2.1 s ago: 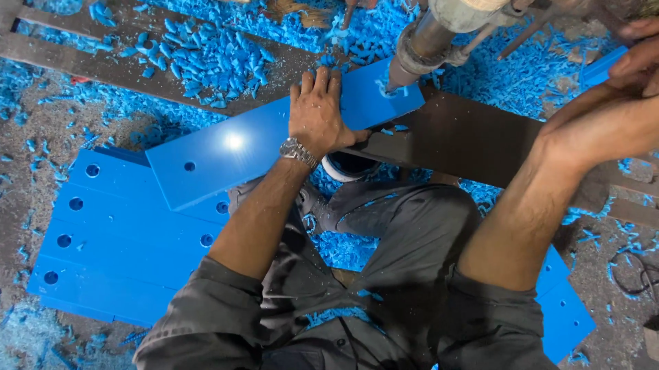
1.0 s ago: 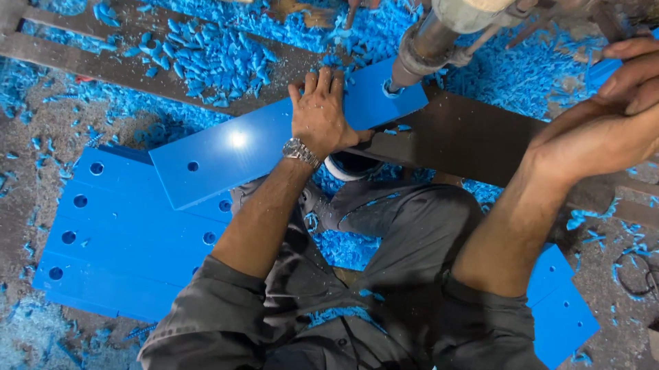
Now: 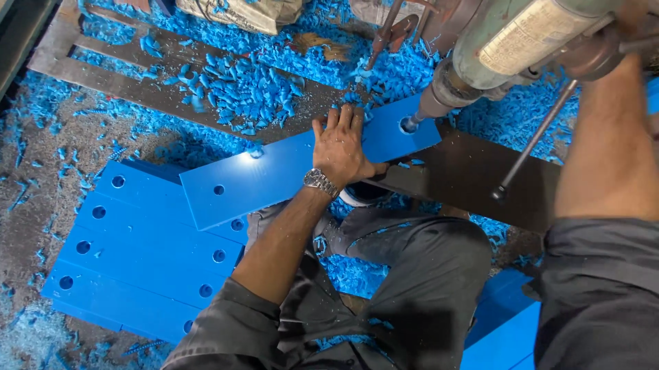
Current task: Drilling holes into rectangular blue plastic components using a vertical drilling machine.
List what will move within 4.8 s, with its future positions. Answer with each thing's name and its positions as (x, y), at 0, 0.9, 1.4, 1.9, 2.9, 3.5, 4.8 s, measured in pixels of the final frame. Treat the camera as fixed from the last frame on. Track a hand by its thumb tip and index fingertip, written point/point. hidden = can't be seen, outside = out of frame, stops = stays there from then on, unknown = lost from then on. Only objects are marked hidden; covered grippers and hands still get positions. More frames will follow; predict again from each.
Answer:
blue plastic plate with two holes: (311, 161) (329, 253) (342, 267) (340, 269) (339, 266) (341, 269) (399, 250)
drill press spoked feed handle: (577, 77) (635, 138) hidden hidden hidden hidden hidden
left hand: (383, 171)/(357, 108) (394, 287)/(392, 218) (412, 315)/(419, 240) (393, 231)/(388, 209) (403, 250)/(387, 233) (406, 254)/(390, 236) (360, 287)/(332, 251)
right hand: outside (462, 252)/(461, 252) (444, 285)/(446, 276) (445, 277)/(450, 274) (489, 250)/(495, 248) (567, 278)/(575, 275) (483, 307)/(476, 238)

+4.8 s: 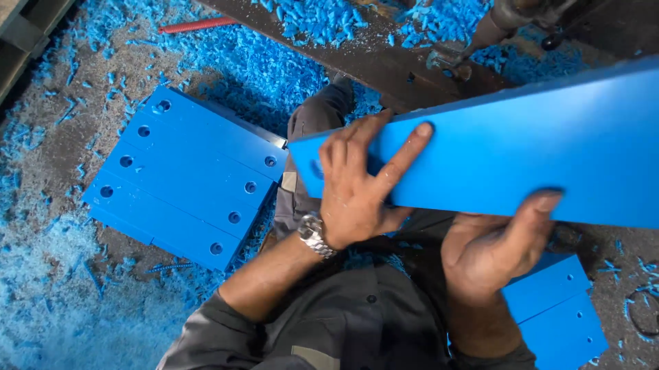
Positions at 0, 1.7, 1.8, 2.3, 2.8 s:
blue plastic plate with two holes: (474, 154) (339, 149) (339, 149) (366, 122) (371, 117)
drill press spoked feed handle: hidden hidden (626, 75) (617, 66) (617, 54)
left hand: (418, 198)/(423, 134) (383, 163)/(390, 118) (383, 162)/(391, 118) (415, 135)/(422, 86) (421, 131)/(429, 75)

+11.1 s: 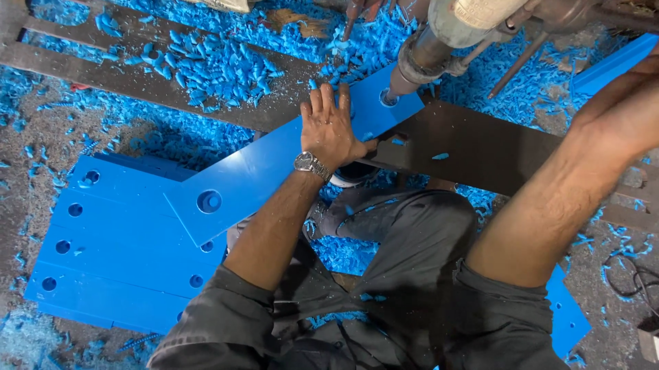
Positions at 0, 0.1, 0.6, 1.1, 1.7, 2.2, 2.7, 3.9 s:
drill press spoked feed handle: (582, 14) (580, 14) (572, 17) (581, 10) (589, 21) (590, 24) (583, 23) (588, 30)
right hand: outside/(655, 60) outside/(650, 48) outside/(653, 48) outside/(655, 36) outside/(653, 57) outside/(637, 73) (658, 93)/(627, 92) (653, 108)/(624, 122)

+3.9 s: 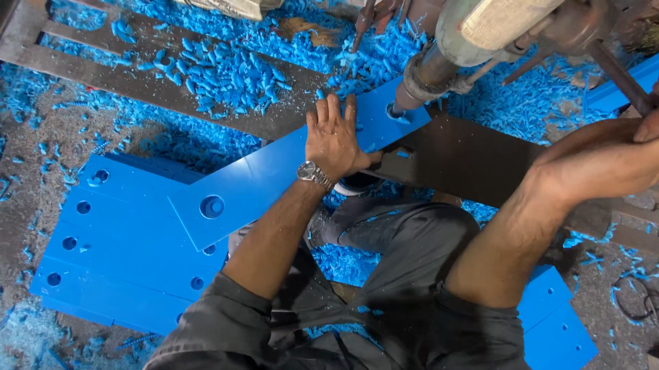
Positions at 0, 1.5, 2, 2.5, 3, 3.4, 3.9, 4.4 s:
blue plastic plate with two holes: (301, 160) (308, 160) (301, 164) (331, 260) (329, 248) (333, 253) (337, 266) (337, 264)
drill press spoked feed handle: (602, 53) (559, 59) (564, 82) (531, 140) (531, 140) hidden hidden hidden
left hand: (376, 153)/(346, 89) (383, 155)/(348, 91) (376, 172)/(347, 105) (399, 283)/(394, 217) (390, 201)/(372, 183) (392, 283)/(400, 210) (391, 302)/(413, 234) (391, 301)/(414, 233)
right hand: outside/(639, 139) outside (517, 113)/(503, 141) (480, 148)/(465, 159) (447, 245)/(451, 236) (432, 261)/(440, 246) (445, 280)/(444, 268) (449, 284)/(441, 270)

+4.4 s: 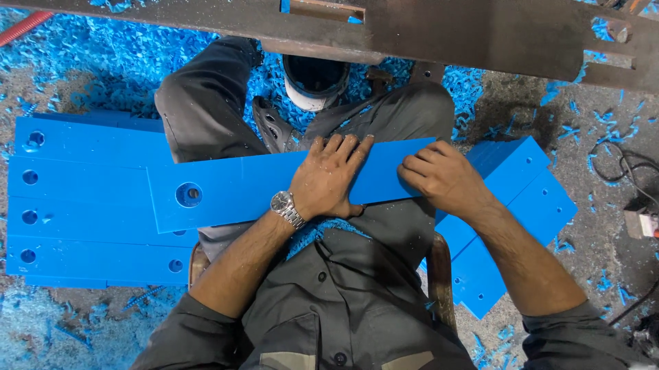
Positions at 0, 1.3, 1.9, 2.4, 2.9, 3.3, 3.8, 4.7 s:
blue plastic plate with two holes: (295, 185) (297, 185) (296, 183) (298, 185) (142, 218) (98, 252) (83, 236) (55, 234)
left hand: (357, 210)/(368, 136) (359, 211)/(370, 136) (359, 211)/(369, 135) (320, 217)/(315, 143) (188, 242)/(150, 187) (133, 241)/(91, 216) (116, 228)/(72, 206) (91, 226)/(37, 203)
right hand: (412, 181)/(403, 169) (399, 175)/(409, 171) (439, 176)/(445, 169) (392, 203)/(390, 142) (277, 189)/(260, 140) (169, 228)/(139, 207) (171, 233)/(157, 216) (176, 237)/(171, 218)

